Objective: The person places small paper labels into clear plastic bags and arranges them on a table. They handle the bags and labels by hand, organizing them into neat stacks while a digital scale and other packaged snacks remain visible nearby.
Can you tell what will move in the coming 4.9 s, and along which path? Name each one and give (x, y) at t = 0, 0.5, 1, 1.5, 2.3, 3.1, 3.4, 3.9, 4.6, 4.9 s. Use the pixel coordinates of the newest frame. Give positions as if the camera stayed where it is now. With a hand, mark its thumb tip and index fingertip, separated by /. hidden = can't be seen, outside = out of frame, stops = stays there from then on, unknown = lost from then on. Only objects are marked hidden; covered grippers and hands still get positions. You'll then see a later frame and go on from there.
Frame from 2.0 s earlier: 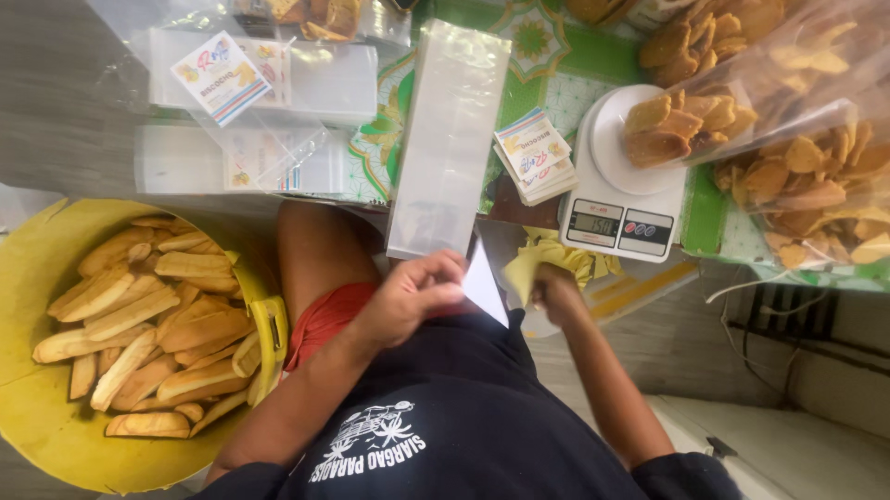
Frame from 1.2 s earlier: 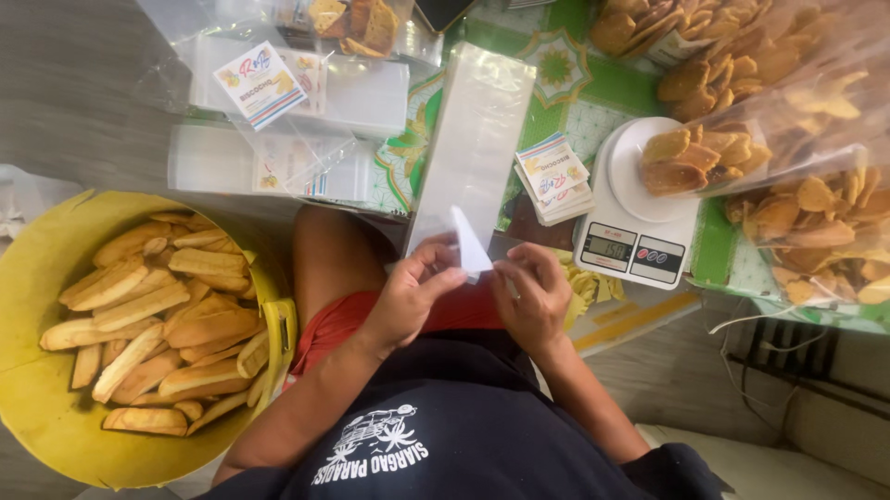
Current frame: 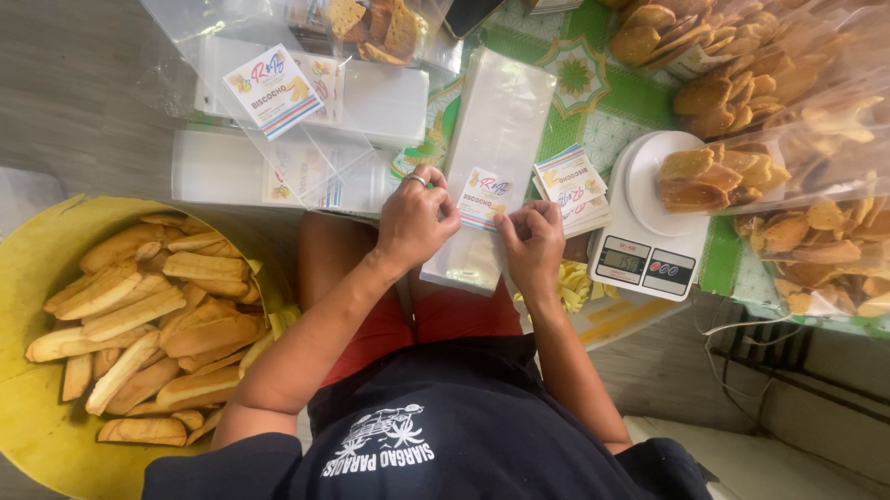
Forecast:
printed biscocho sticker label: (484, 199) (489, 193) (488, 205) (499, 244) (286, 94) (275, 83) stops
clear plastic bag: (489, 167) (489, 167) (491, 179) (501, 208) (270, 77) (257, 59) stops
printed biscocho sticker label: (570, 182) (570, 182) (570, 182) (570, 182) (573, 174) (572, 223) (564, 285) (519, 277) (519, 234) (519, 233)
yellow sticker backing paper: hidden hidden hidden hidden hidden hidden (564, 289) (548, 268) (522, 236) (522, 235)
left hand: (455, 212)/(443, 217) (458, 213)/(473, 172) (463, 226)/(471, 183) (475, 262)/(446, 188) (293, 114)/(239, 66) (553, 264)/(574, 256) (545, 268)/(546, 262) (526, 270)/(519, 264) (541, 286)/(537, 281) (543, 286)/(542, 281)
right hand: (498, 218)/(511, 221) (475, 236)/(486, 205) (495, 243)/(528, 219) (538, 286)/(550, 262) (574, 188)/(604, 168) (605, 225)/(603, 213) (576, 260)/(582, 251) (575, 268)/(581, 249) (543, 278)/(540, 267) (548, 281)/(548, 271)

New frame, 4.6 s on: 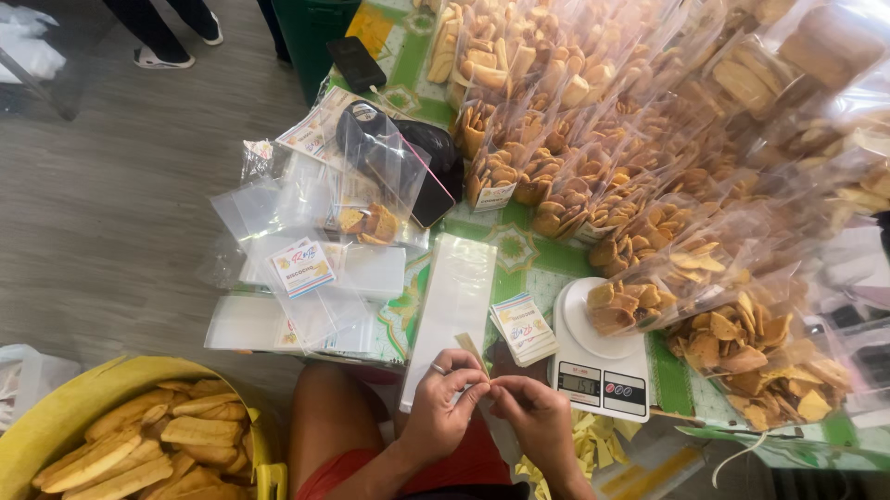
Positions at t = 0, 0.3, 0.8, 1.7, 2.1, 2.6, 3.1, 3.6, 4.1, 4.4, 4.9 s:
printed biscocho sticker label: (471, 354) (471, 353) (477, 366) (478, 369) (503, 432) (472, 392) (444, 377) (457, 327) (451, 334) (450, 335) (445, 339)
yellow sticker backing paper: (473, 354) (472, 353) (478, 366) (481, 369) (544, 464) hidden hidden hidden hidden hidden hidden
left hand: (488, 388)/(485, 384) (491, 389)/(489, 385) (496, 395)/(494, 392) (492, 406)/(487, 401) (474, 427)/(478, 425) (452, 401)/(457, 398) (409, 387)/(420, 373) (435, 335)/(427, 338) (434, 345)/(423, 346) (434, 345)/(422, 346) (435, 354)/(436, 320)
right hand: (497, 391)/(494, 384) (499, 391)/(499, 384) (506, 388)/(509, 388) (504, 402)/(501, 398) (545, 456)/(537, 462) (505, 456)/(513, 460) (457, 403)/(467, 401) (474, 343)/(480, 349) (468, 350)/(477, 355) (466, 352)/(476, 355) (436, 369)/(456, 325)

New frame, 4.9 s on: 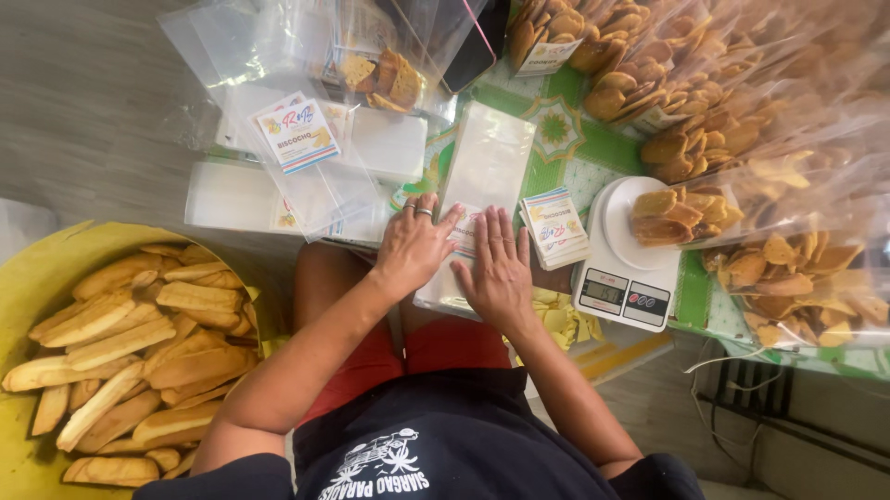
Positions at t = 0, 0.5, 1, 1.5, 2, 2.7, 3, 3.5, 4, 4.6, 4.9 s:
printed biscocho sticker label: (470, 232) (478, 233) (485, 263) (285, 133) (297, 132) stops
clear plastic bag: (477, 206) (478, 210) (486, 246) (276, 125) (286, 116) stops
printed biscocho sticker label: (555, 225) (555, 225) (555, 225) (555, 225) (555, 217) (554, 247) (529, 290) (513, 310) (496, 296) (487, 270) (480, 281)
yellow sticker backing paper: hidden hidden hidden hidden hidden hidden (529, 290) (513, 310) (498, 297) (488, 271) (482, 282)
left hand: (454, 245)/(459, 207) (458, 239)/(454, 204) (466, 284)/(438, 205) (280, 143)/(218, 87) (365, 179)/(335, 135) (520, 282)/(540, 266) (514, 294)/(513, 284) (480, 309)/(482, 307) (499, 313)/(492, 309) (504, 316)/(500, 311) (510, 320)/(499, 313)
right hand: (455, 262)/(483, 217) (482, 264)/(512, 242) (523, 315)/(533, 285) (561, 225)/(582, 212) (563, 220)/(587, 206) (576, 243)/(571, 243) (533, 286)/(538, 278) (516, 300)/(525, 280) (507, 310)/(502, 302) (509, 310)/(511, 302) (511, 306)/(518, 306)

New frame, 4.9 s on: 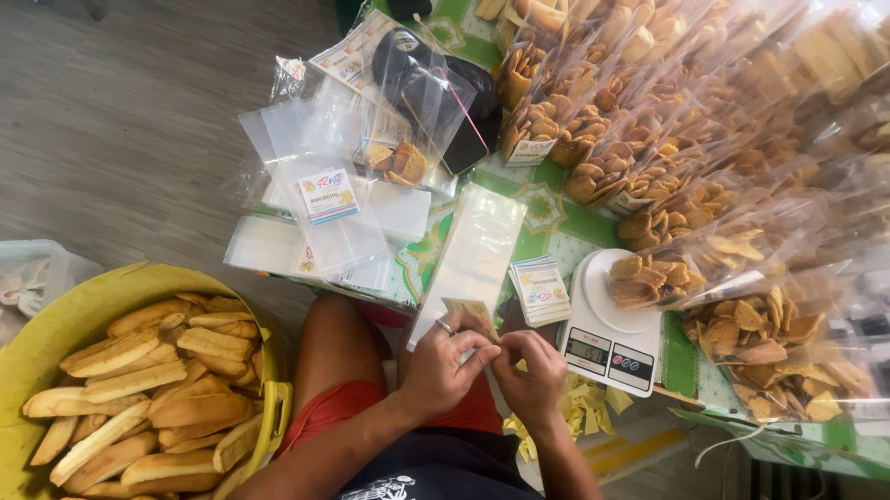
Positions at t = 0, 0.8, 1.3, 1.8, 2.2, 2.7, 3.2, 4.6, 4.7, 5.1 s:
printed biscocho sticker label: (471, 318) (472, 314) (502, 378) (473, 345) (463, 294) (472, 289) (477, 292) (468, 295) (466, 292) (466, 299)
yellow sticker backing paper: (473, 318) (473, 315) (524, 400) hidden hidden hidden hidden hidden hidden hidden
left hand: (495, 351)/(487, 346) (483, 355)/(474, 351) (476, 376)/(477, 378) (454, 361)/(455, 361) (442, 320)/(448, 322) (451, 300)/(442, 293) (455, 298)/(451, 301) (447, 305)/(456, 273) stops
right hand: (499, 343)/(505, 342) (493, 353)/(492, 345) (539, 404)/(536, 405) (512, 404)/(522, 397) (474, 330)/(484, 329) (487, 316)/(494, 319) (490, 318)/(498, 316) (457, 317)/(469, 297) (449, 326)/(463, 290) (465, 331)/(500, 308)

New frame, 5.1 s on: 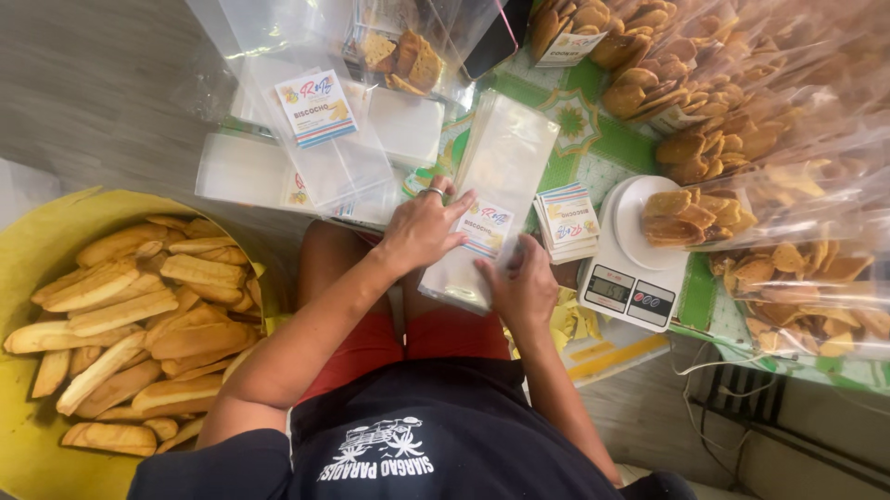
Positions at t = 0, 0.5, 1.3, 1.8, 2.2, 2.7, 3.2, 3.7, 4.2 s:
printed biscocho sticker label: (484, 228) (488, 246) (330, 96) stops
clear plastic bag: (489, 201) (492, 230) (317, 78) stops
printed biscocho sticker label: (569, 219) (569, 219) (570, 211) (543, 231) (527, 307) (489, 251) (498, 258) (506, 266) (510, 263)
yellow sticker backing paper: hidden hidden hidden hidden (530, 308) (495, 252) (503, 259) (511, 267) (514, 264)
left hand: (466, 239)/(472, 194) (479, 254)/(455, 185) (336, 122)/(301, 72) (515, 273)/(528, 255) (511, 293)/(514, 287) (502, 287)/(491, 284) (520, 295)/(519, 291) (531, 301)/(524, 296) (530, 298)/(525, 293)
right hand: (482, 263)/(522, 238) (522, 292)/(533, 255) (571, 215)/(601, 198) (568, 235)/(579, 228) (533, 284)/(539, 279) (532, 286)/(531, 279) (524, 296)/(526, 290) (539, 293)/(546, 294) (539, 295)/(542, 294)

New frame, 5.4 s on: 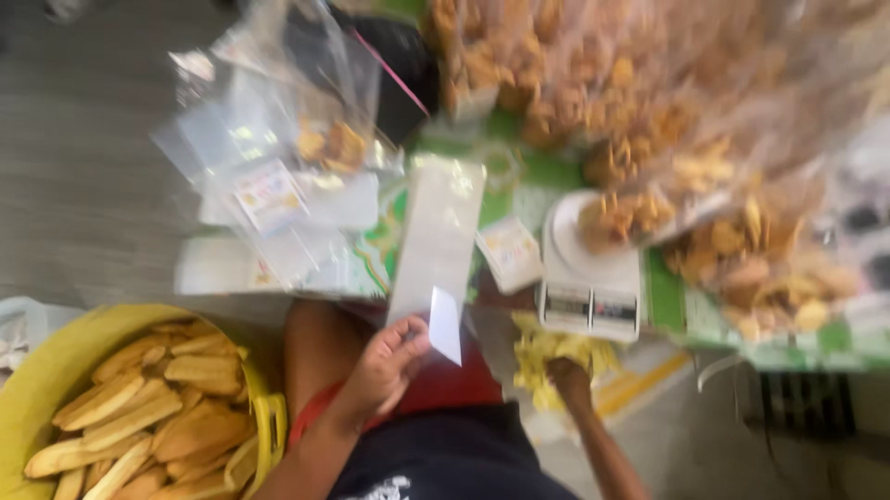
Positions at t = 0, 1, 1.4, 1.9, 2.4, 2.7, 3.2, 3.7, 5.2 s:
printed biscocho sticker label: (445, 325) (416, 318) (422, 302) (416, 307) (415, 305) stops
left hand: (424, 338)/(427, 333) (408, 320)/(404, 310) (403, 325)/(405, 322) (394, 321)/(393, 317) (390, 321)/(389, 313) (390, 320)/(391, 313) (389, 320)/(390, 309) (388, 320)/(389, 319) (393, 326)/(387, 323)
right hand: (555, 351)/(540, 348) (443, 341)/(454, 338) (450, 322)/(455, 319) (444, 322)/(449, 319) stops

